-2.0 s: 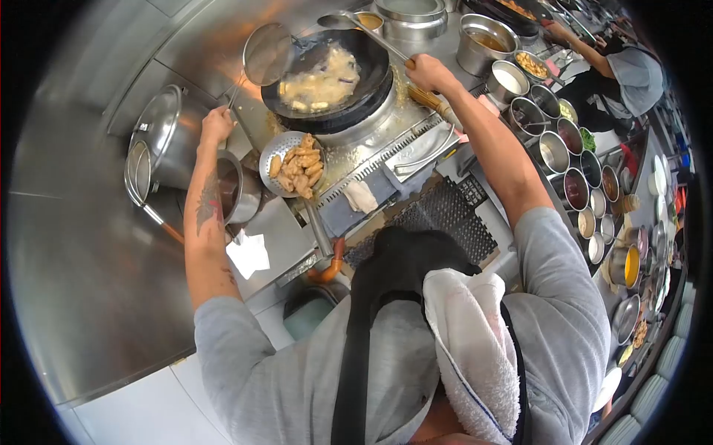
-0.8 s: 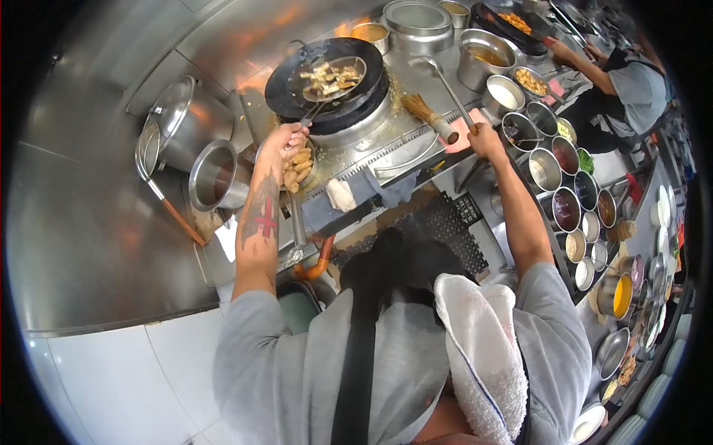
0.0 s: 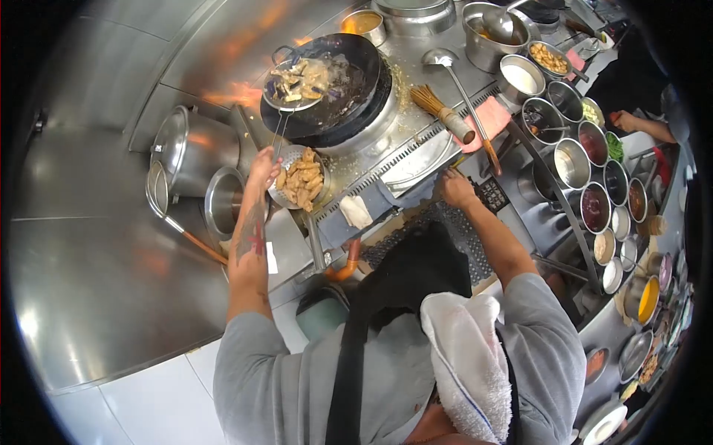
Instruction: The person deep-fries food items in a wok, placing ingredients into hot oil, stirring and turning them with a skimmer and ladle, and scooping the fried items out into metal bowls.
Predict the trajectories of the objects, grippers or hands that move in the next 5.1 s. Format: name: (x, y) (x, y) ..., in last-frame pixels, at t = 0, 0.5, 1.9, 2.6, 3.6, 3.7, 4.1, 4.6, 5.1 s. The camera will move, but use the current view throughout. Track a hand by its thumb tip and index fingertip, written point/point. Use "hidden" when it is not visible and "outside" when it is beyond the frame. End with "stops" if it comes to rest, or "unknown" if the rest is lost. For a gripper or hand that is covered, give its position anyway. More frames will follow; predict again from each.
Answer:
wire mesh skimmer: (295, 85) (343, 82) (186, 252) (194, 251) (634, 372) (640, 372) (652, 372) (649, 351) (236, 121)
steel bowl for pale food chunks: hidden hidden (554, 394) (554, 394) (554, 394) (554, 394) (554, 394) (554, 394) (541, 387)
batch of eggplant pieces: (299, 80) (354, 78) (177, 281) (188, 269) (641, 344) (648, 343) (643, 357) (635, 357) (635, 357)
batch of pale yellow food chunks: hidden hidden (554, 394) (554, 394) (554, 394) (554, 394) (554, 394) (554, 394) (541, 387)
left hand: (272, 150)/(277, 151) (292, 159)/(294, 163) (222, 287)/(225, 283) (221, 286)/(225, 284) (581, 383)/(579, 384) (604, 379)/(601, 380) (620, 382)/(618, 376) (579, 371)/(583, 371) (236, 171)/(241, 171)
right hand: (446, 185)/(446, 176) (459, 183)/(457, 166) (453, 332)/(455, 322) (448, 340)/(451, 331) (481, 383)/(489, 372) (482, 391)/(491, 381) (473, 405)/(482, 397) (531, 424)/(531, 417) (526, 401)/(526, 402)

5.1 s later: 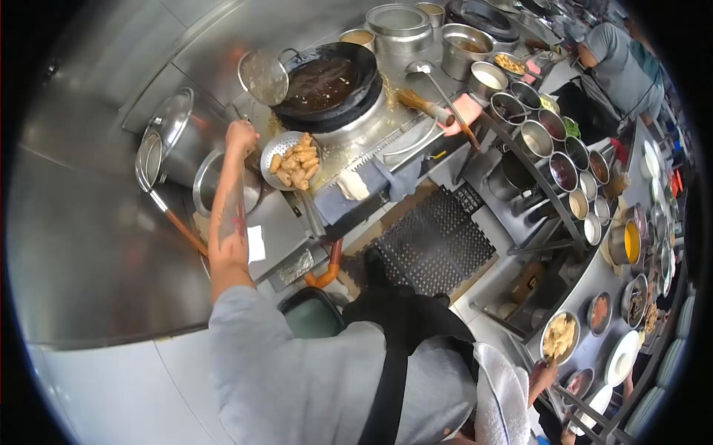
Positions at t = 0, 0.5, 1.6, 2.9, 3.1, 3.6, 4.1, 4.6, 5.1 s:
wire mesh skimmer: (263, 78) (341, 67) (293, 88) (322, 86) stops
steel bowl for pale food chunks: (559, 337) (523, 247) (285, 79) (583, 320) (599, 350) (612, 340) stops
steel bowl of pink raw meat: (577, 385) (577, 385) (577, 385) (577, 385) (577, 385) (584, 376) (581, 349) stops
blue-grey cloth: (403, 178) (403, 178) (403, 178) (403, 178) (403, 178) (403, 178) (403, 178) (399, 181) (399, 204)
batch of pale yellow food chunks: (559, 337) (521, 246) (304, 96) hidden hidden hidden hidden hidden hidden
left hand: (252, 122)/(256, 125) (282, 107)/(285, 115) (254, 151)/(261, 151) (443, 278)/(448, 271) (444, 247)/(446, 242) (449, 170)/(443, 159) (445, 170)/(433, 163) (414, 192)/(417, 196) (403, 241)/(402, 246)
right hand: (550, 356)/(550, 357) (527, 269)/(526, 268) (298, 66)/(304, 62) (581, 346)/(579, 344) (593, 364)/(592, 362) (583, 361)/(584, 363) (572, 288)/(580, 287) (433, 208)/(433, 198) (485, 276)/(488, 272)

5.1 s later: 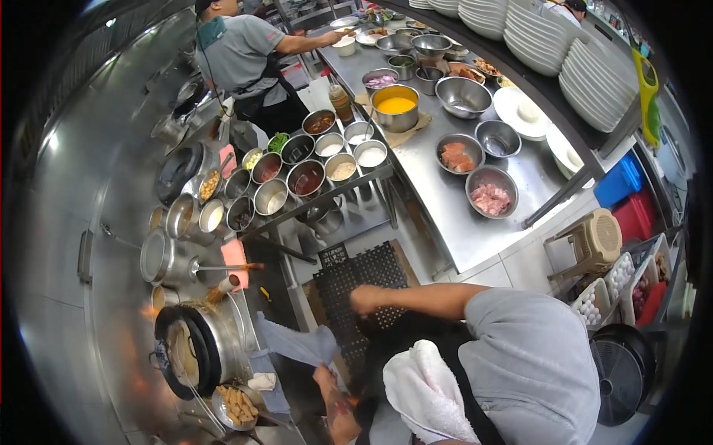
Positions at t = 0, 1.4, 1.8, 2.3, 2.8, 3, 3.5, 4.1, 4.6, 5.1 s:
wire mesh skimmer: (183, 356) (183, 356) (183, 356) (183, 356) (183, 356) (183, 356) (183, 356) (184, 355) (155, 377) (183, 363)
long metal ladle: (218, 268) (218, 268) (218, 268) (205, 265) (146, 244) (152, 259) (167, 273) (186, 273) (199, 258) (199, 258)
blue-grey cloth: (299, 343) (275, 333) stops
left hand: (321, 362)/(326, 363) (382, 425)/(383, 422) (289, 433)/(295, 425) (260, 417)/(264, 414) outside outside outside (208, 410)/(199, 412) (176, 414)/(176, 415) (196, 396)/(201, 394)
right hand: (363, 314)/(363, 307) (454, 320)/(458, 316) (327, 304)/(332, 296) (236, 267)/(237, 262) (161, 258)/(163, 255) (152, 259)/(153, 261) (163, 267)/(167, 272) (212, 266)/(211, 262) (219, 278)/(212, 270) (225, 295)/(219, 289)

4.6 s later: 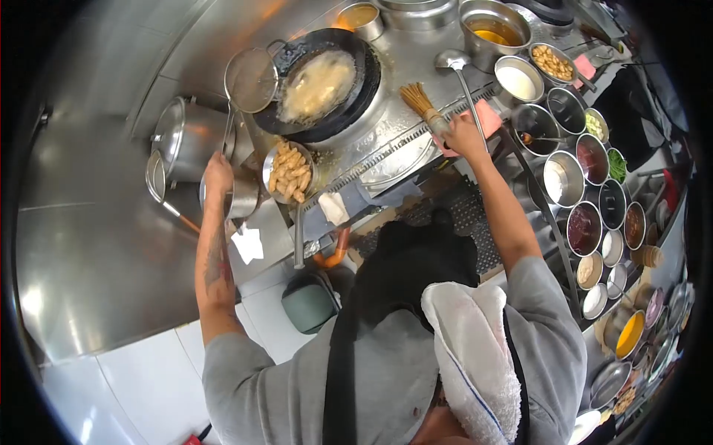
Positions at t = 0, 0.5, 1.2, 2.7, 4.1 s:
wire mesh skimmer: (251, 80) (301, 96) (266, 81) (251, 90) (214, 183)
batch of pale yellow food chunks: (317, 87) (299, 94) (295, 83) (308, 83) (308, 83)
left hand: (223, 155)/(221, 150) (266, 155)/(273, 160) (248, 161)/(251, 158) (228, 153)/(231, 153) (368, 308)/(366, 304)
right hand: (448, 129)/(455, 114) (433, 163)/(438, 148) (456, 301)/(458, 291) (466, 324)/(471, 317) (456, 322)/(458, 318)

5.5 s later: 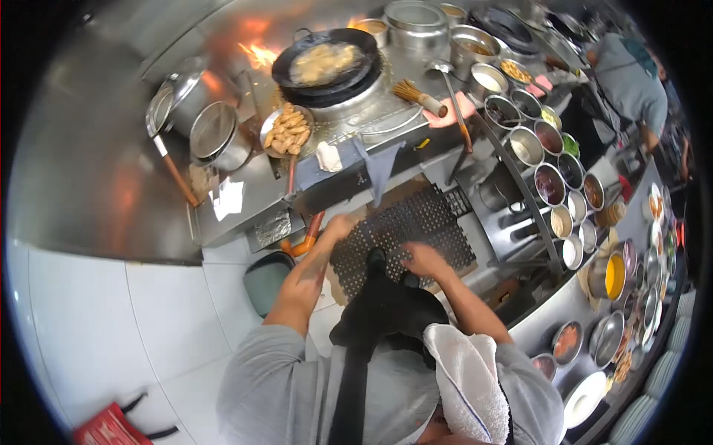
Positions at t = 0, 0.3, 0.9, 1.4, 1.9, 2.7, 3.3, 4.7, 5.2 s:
wire mesh skimmer: (214, 129) (214, 129) (214, 129) (214, 129) (214, 129) (214, 129) (214, 129) (259, 43) (325, 62)
left hand: (360, 223)/(349, 219) (341, 333)/(346, 329) (305, 380)/(311, 376) (286, 394)/(292, 390) outside unknown
right hand: (403, 263)/(404, 248) (443, 325)/(441, 318) (432, 380)/(432, 372) (422, 391)/(421, 383) unknown

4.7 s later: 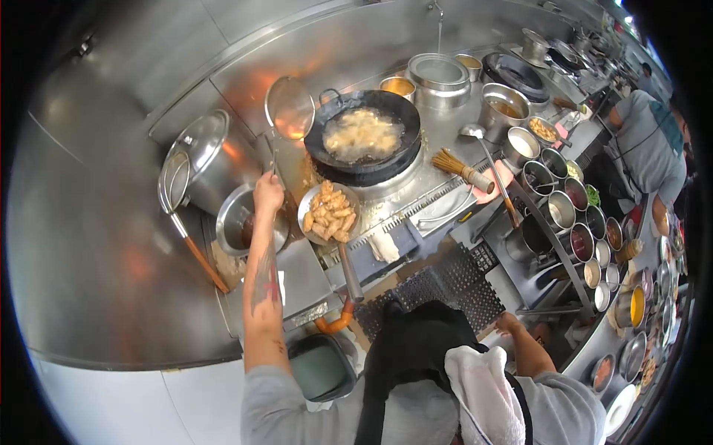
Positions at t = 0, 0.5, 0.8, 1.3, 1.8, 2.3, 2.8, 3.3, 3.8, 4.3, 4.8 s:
wire mesh skimmer: (290, 108) (370, 130) (374, 123) (333, 104) (271, 118) (258, 128) (305, 136) (305, 129) (317, 118) (372, 129) (338, 96)
batch of pale yellow food chunks: (362, 133) (377, 129) (394, 125) (378, 132) (378, 132) (378, 132) (378, 132) (378, 132) (378, 132) (401, 129) (373, 129)
left hand: (274, 177)/(275, 172) (332, 174)/(334, 176) (336, 176)/(340, 178) (313, 159)/(315, 162) (270, 175)/(271, 173) (292, 222)/(287, 218) (309, 234)/(307, 230) (304, 221)/(300, 214) (307, 165)/(305, 167) (336, 184)/(339, 184) (316, 156)/(312, 154)
right hand: (496, 326)/(491, 325) (488, 331)/(484, 330) (498, 339)/(495, 339) (488, 321)/(486, 322) (489, 326)/(487, 327) (491, 311)/(487, 313) (490, 320)/(489, 320) (488, 320)/(490, 320) (490, 318)/(489, 320) (489, 343)/(490, 341) (490, 310)/(487, 314)

